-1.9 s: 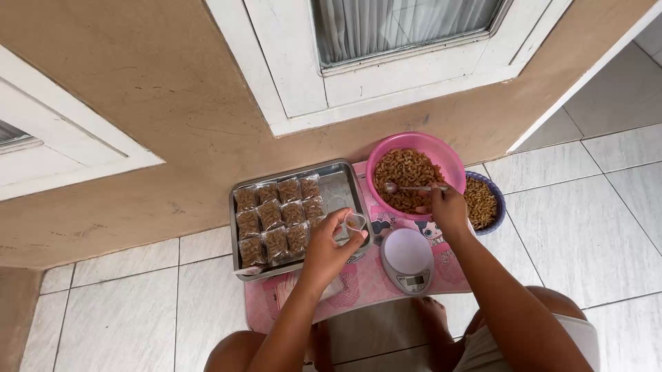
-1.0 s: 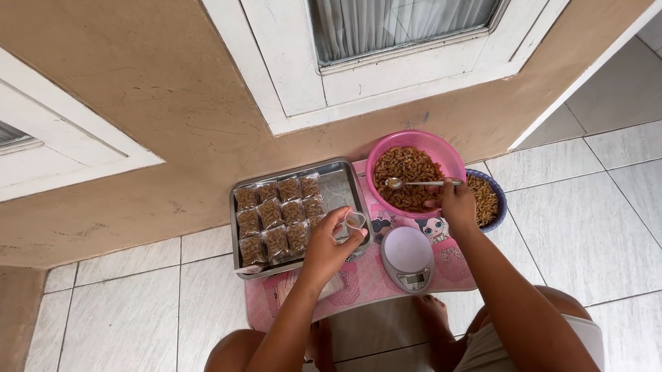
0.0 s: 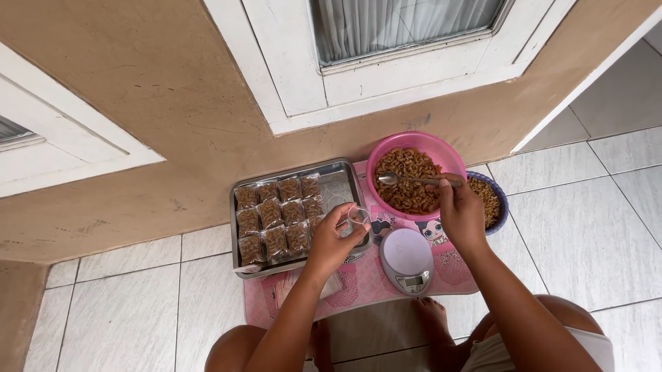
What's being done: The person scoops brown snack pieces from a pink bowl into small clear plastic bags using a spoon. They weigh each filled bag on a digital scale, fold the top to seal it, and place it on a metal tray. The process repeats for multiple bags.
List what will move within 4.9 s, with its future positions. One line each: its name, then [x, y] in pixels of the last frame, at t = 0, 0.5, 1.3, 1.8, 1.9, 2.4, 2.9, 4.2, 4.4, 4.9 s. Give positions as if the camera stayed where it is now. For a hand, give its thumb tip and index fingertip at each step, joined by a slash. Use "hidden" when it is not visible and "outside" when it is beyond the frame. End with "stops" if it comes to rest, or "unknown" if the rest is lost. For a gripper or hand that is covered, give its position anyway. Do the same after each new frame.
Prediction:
long metal spoon: [419, 181] [415, 187] [412, 190] [418, 187] [414, 192] [424, 181] [421, 191] [410, 200] [402, 211] [429, 186]
right hand: [447, 182]/[437, 178] [433, 188]/[423, 187] [438, 188]/[429, 187] [452, 182]/[439, 182] [448, 186]/[434, 186] [452, 179]/[441, 178] [442, 189]/[431, 190] [444, 193]/[429, 193] [427, 211]/[416, 208] [450, 186]/[442, 186]

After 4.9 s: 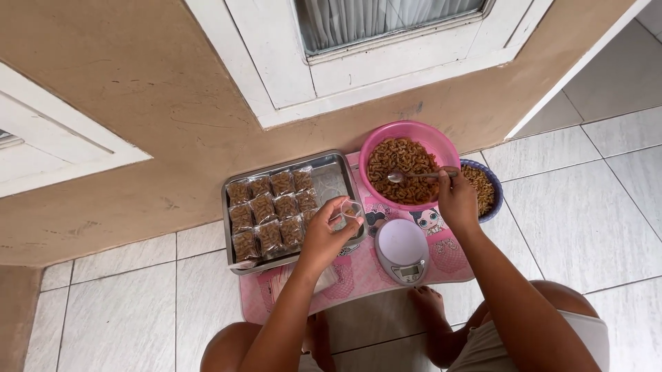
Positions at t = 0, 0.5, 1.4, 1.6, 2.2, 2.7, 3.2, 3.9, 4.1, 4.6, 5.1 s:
long metal spoon: [422, 176] [417, 183] [410, 181] [400, 193] [422, 173] [414, 179] [408, 178] [414, 172] [406, 179] [401, 178] [411, 177]
right hand: [443, 175]/[435, 176] [442, 179]/[431, 180] [444, 172]/[430, 174] [432, 186]/[419, 186] [444, 171]/[436, 173] [431, 178]/[423, 178] [427, 177]/[419, 179] [443, 169]/[431, 169] [437, 172]/[424, 174] [431, 179]/[417, 175] [426, 178]/[420, 177]

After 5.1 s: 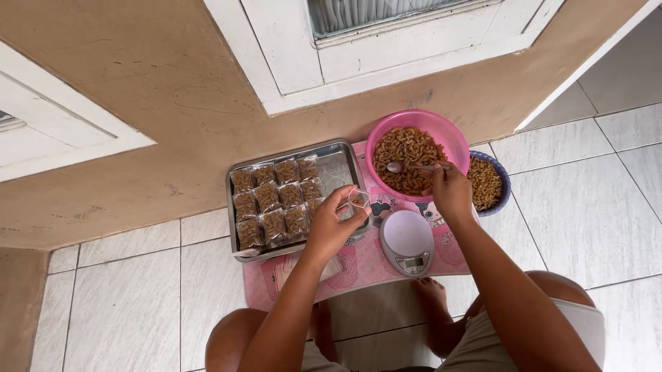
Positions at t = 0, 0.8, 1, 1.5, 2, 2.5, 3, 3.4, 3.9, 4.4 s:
long metal spoon: [419, 167] [422, 168] [427, 167] [418, 169] [415, 169] [431, 154] [415, 169] stops
small clear plastic bag: [356, 203] [355, 203] [355, 203] [357, 204] [351, 200] [344, 196] [352, 201] stops
left hand: [371, 214]/[356, 188] [369, 215]/[355, 189] [370, 215]/[356, 189] [371, 215]/[357, 189] [366, 211]/[354, 186] [359, 205]/[344, 182] [365, 211]/[351, 187] stops
right hand: [435, 168]/[428, 168] [448, 167]/[439, 167] [455, 165]/[445, 166] [453, 161]/[441, 162] [450, 171]/[435, 168] [463, 155]/[451, 152] [434, 169]/[424, 169] stops

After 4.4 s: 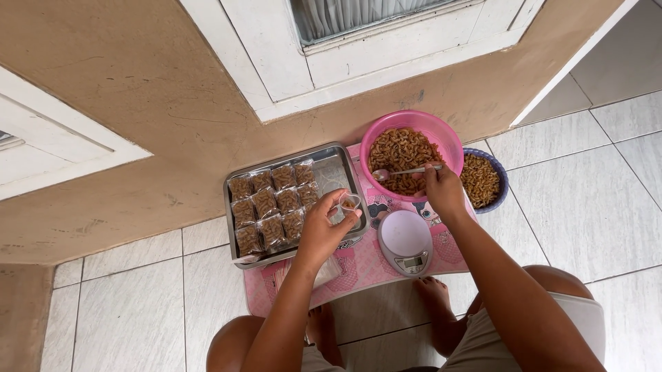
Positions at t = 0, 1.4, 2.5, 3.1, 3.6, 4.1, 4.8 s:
long metal spoon: [408, 172] [420, 164] [429, 161] [431, 175] stops
small clear plastic bag: [346, 205] [349, 207] [348, 208] [365, 212] [394, 234] [403, 238] [401, 233]
left hand: [360, 216]/[346, 193] [361, 219]/[349, 193] [360, 220]/[347, 194] [377, 227]/[362, 201] [383, 226]/[386, 218] [387, 234]/[393, 226] [366, 213]/[361, 197]
right hand: [429, 168]/[421, 169] [449, 158]/[439, 160] [448, 160]/[443, 160] [385, 219]/[390, 194] [398, 215]/[394, 210] [415, 221]/[413, 222] [419, 214]/[415, 208]

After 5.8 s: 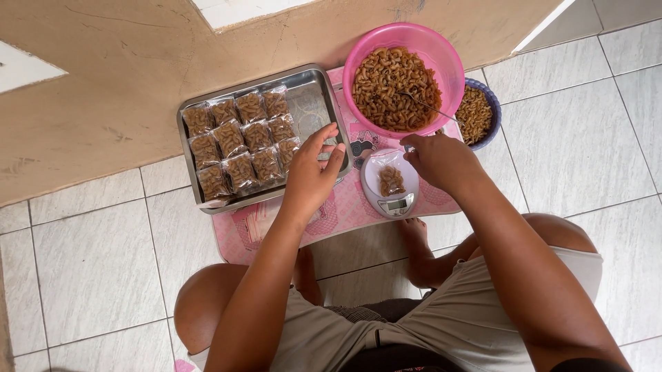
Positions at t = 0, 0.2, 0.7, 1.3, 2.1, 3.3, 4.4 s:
long metal spoon: [429, 107] [429, 107] [429, 107] [429, 107] [429, 107] [440, 94] [415, 90]
small clear plastic bag: [390, 175] [390, 175] [388, 178] [366, 165] [336, 148] [336, 153] [336, 147]
left hand: [342, 148]/[335, 126] [343, 149]/[336, 126] [354, 160]/[348, 141] [381, 189]/[353, 147] [357, 155]/[338, 128] [357, 163]/[338, 127] [359, 158]/[337, 125]
right hand: [411, 154]/[408, 146] [408, 156]/[406, 146] [405, 160]/[405, 153] [385, 170]/[390, 166] [440, 126]/[458, 97] [477, 91]/[467, 95] [460, 89]/[447, 89]

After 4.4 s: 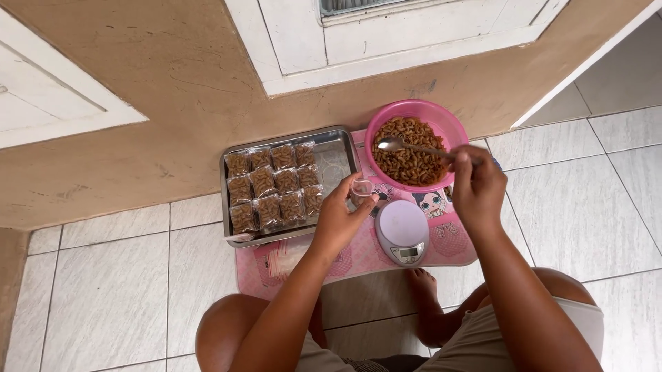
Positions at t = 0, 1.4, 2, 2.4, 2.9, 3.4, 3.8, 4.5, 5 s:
long metal spoon: [426, 151] [449, 166] stops
small clear plastic bag: [360, 191] [402, 224] [398, 222] [398, 220] [398, 220] [398, 220] [398, 220] [398, 220] [394, 202]
left hand: [378, 202]/[360, 175] [396, 219]/[397, 202] [382, 215]/[388, 203] [371, 201]/[369, 183] [376, 203]/[374, 185] [388, 222]/[392, 209] [389, 223]/[394, 210] [391, 223]/[396, 212] [385, 200]/[395, 198]
right hand: [463, 153]/[452, 152] [412, 211]/[411, 209] [414, 209]/[411, 205] [410, 198]/[405, 190] [410, 197]/[406, 190] [410, 197]/[408, 192] [411, 197]/[406, 190] [410, 198]/[403, 189] [403, 206]/[398, 191]

